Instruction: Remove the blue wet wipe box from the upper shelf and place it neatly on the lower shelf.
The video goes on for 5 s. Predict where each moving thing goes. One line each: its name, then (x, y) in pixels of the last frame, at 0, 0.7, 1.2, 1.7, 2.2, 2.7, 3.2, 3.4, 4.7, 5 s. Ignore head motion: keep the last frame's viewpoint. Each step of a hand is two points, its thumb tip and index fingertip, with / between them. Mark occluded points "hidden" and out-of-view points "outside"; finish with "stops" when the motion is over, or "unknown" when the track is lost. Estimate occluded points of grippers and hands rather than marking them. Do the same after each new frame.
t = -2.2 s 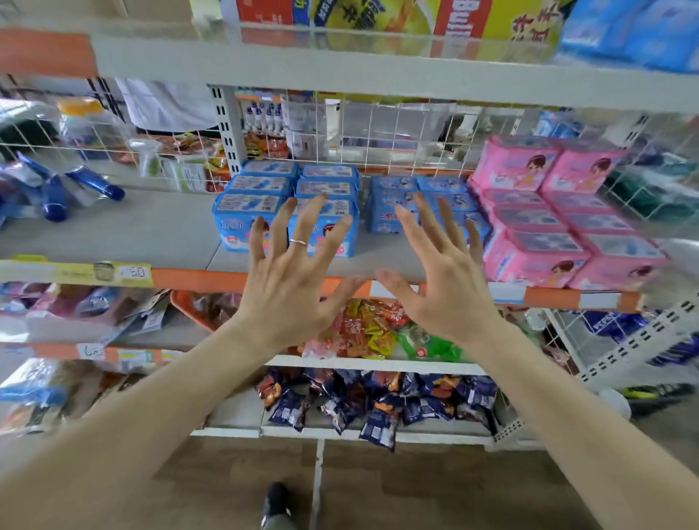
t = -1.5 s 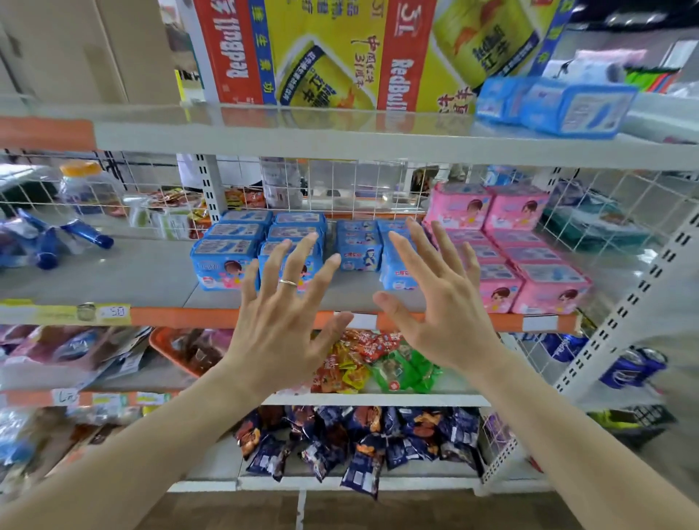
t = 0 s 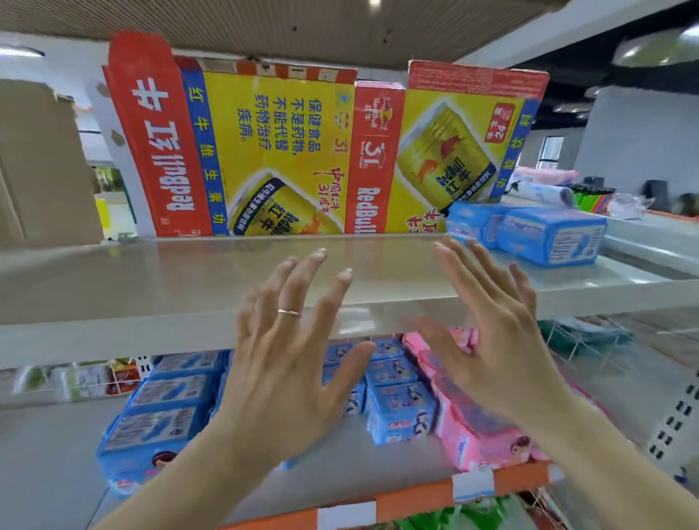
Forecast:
blue wet wipe pack: (552, 236) (552, 236) (552, 236) (542, 234) (612, 228) (412, 440) (324, 523) (324, 512) outside outside
left hand: (366, 339)/(344, 280) (472, 310)/(446, 264) (552, 292)/(519, 248) (545, 315)/(502, 271) (552, 331)/(517, 284) (404, 444)/(385, 457) outside/(280, 508) (285, 528)/(273, 491) outside outside
right hand: (420, 311)/(441, 244) (519, 290)/(546, 235) (566, 239)/(597, 200) (525, 238)/(558, 194) (616, 231)/(669, 167) outside/(454, 419) (370, 504)/outside (370, 501)/outside outside outside/(252, 510)

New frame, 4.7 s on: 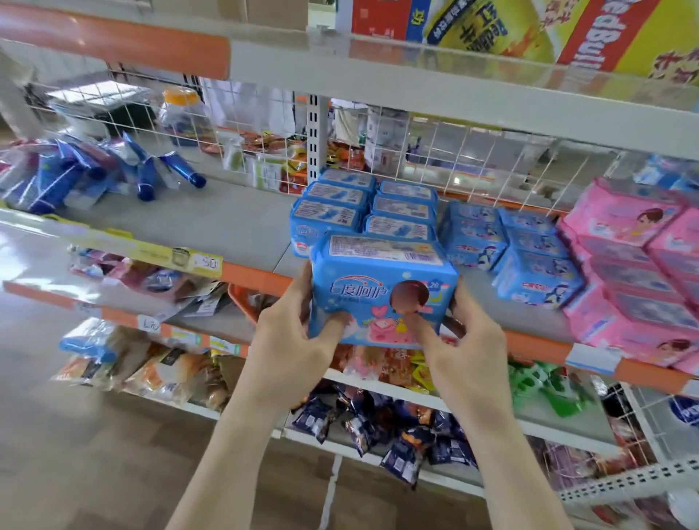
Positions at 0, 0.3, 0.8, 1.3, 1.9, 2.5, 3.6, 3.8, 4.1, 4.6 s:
blue wet wipe pack: (381, 290) (375, 288) (383, 268) (327, 255) (318, 252) (325, 247) (319, 248) stops
left hand: (343, 316)/(335, 263) (357, 310)/(334, 267) (362, 291)/(344, 252) (307, 276)/(292, 244) (295, 260)/(288, 241) (299, 249)/(294, 237) (294, 256)/(290, 236) (292, 260)/(291, 236) (291, 270)/(281, 231) (295, 266)/(293, 227)
right hand: (401, 313)/(423, 271) (392, 313)/(430, 267) (401, 283)/(423, 246) (345, 271)/(369, 266) (326, 266)/(346, 268) (339, 246)/(354, 258) (331, 254)/(345, 268) (331, 259)/(345, 266) (329, 263)/(347, 249) (328, 263)/(353, 236)

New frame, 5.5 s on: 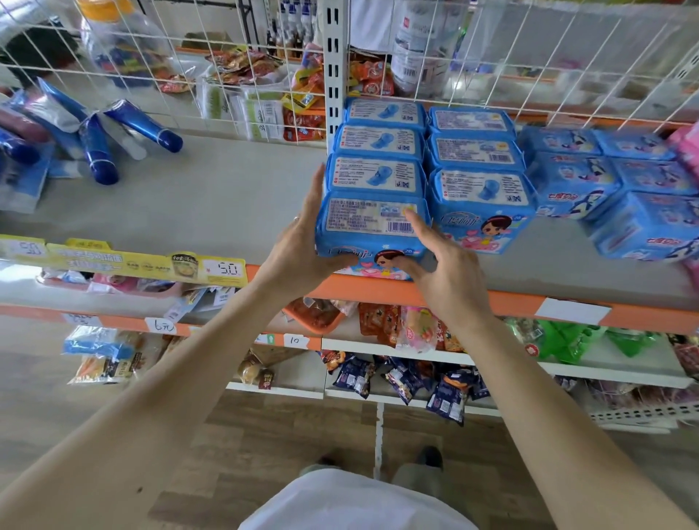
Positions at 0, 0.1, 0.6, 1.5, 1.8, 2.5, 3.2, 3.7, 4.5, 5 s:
left hand: (353, 257)/(318, 168) (353, 257)/(344, 183) (356, 252)/(351, 195) (348, 261)/(342, 206) (350, 261)/(342, 204) (348, 262)/(343, 206) (404, 274)/(363, 208) (463, 304)/(425, 228) outside/(626, 329) outside
right hand: (391, 255)/(413, 204) (393, 252)/(411, 204) (395, 245)/(411, 200) (402, 268)/(419, 205) (401, 266)/(419, 203) (397, 264)/(421, 207) (422, 266)/(451, 218) (482, 300)/(492, 232) outside outside

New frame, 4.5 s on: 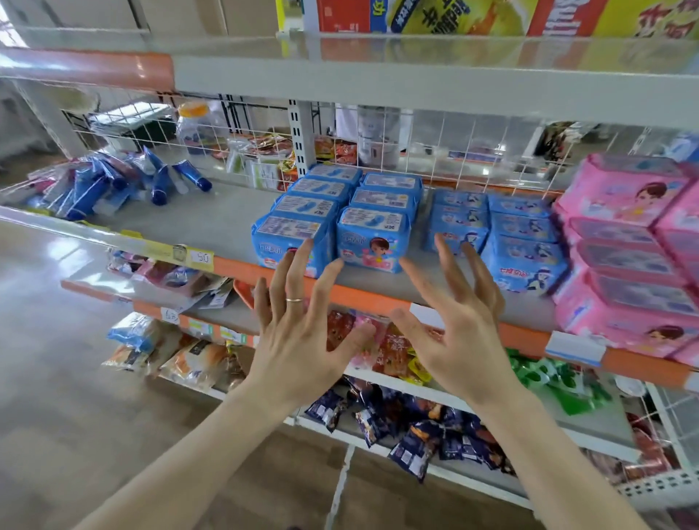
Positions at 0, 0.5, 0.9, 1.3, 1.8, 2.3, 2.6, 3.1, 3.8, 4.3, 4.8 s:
blue wet wipe pack: hidden outside outside outside outside outside outside outside outside outside (455, 264)
left hand: (371, 324)/(337, 264) (425, 307)/(406, 241) (514, 286)/(490, 208) outside outside outside outside outside outside outside/(681, 38) (425, 292)/(352, 182)
right hand: (393, 309)/(402, 254) (451, 297)/(474, 241) (543, 277)/(589, 206) outside outside outside outside outside outside outside (479, 279)/(529, 243)

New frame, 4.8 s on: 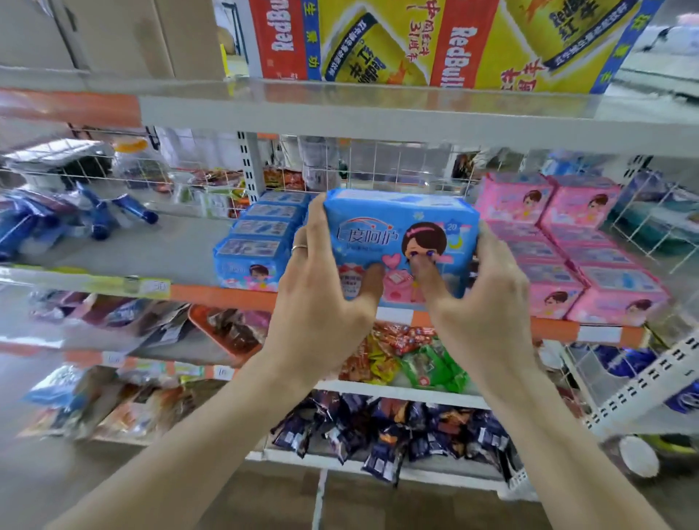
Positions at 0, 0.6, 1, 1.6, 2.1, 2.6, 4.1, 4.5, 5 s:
blue wet wipe pack: (401, 247) (357, 289) (392, 277) (379, 276) (331, 265) (317, 264) (321, 254) stops
left hand: (383, 267)/(321, 190) (341, 308)/(284, 245) (376, 296)/(325, 243) (368, 287)/(318, 242) (319, 275)/(284, 236) (298, 270)/(279, 239) (304, 267)/(285, 243) (306, 267)/(289, 240) (304, 274)/(290, 246)
right hand: (418, 249)/(448, 226) (364, 287)/(402, 259) (401, 281)/(428, 256) (389, 273)/(403, 270) (335, 265)/(370, 229) (323, 265)/(359, 234) (326, 257)/(354, 236) (327, 263)/(353, 238) (328, 274)/(350, 245)

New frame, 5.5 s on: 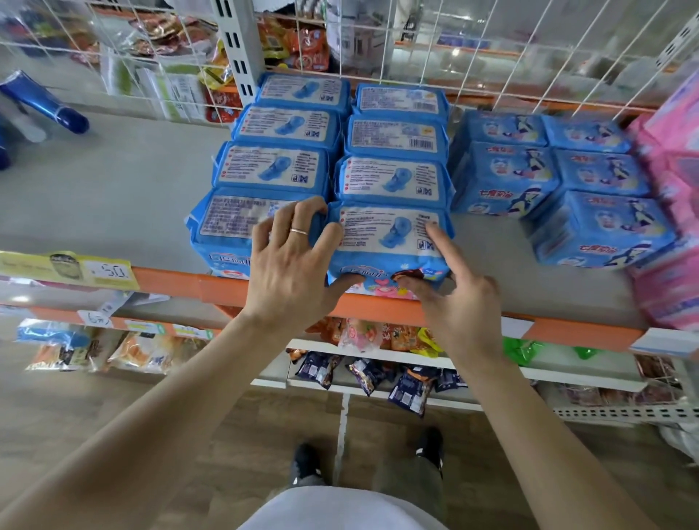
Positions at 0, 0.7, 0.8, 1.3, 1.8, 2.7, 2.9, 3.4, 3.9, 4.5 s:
left hand: (358, 277)/(326, 235) (320, 302)/(312, 210) (292, 302)/(289, 203) (272, 283)/(277, 192) (240, 170)/(202, 142) (255, 132)/(249, 139) (270, 144)/(269, 147) (283, 126)/(281, 120) (302, 218)/(276, 126) (294, 259)/(300, 204)
right hand: (401, 277)/(435, 224) (371, 284)/(424, 193) (351, 299)/(393, 186) (348, 274)/(370, 194) (414, 183)/(456, 148) (422, 139)/(433, 126) (411, 135)/(421, 134) (417, 119)/(421, 120) (339, 240)/(369, 152) (338, 258)/(353, 200)

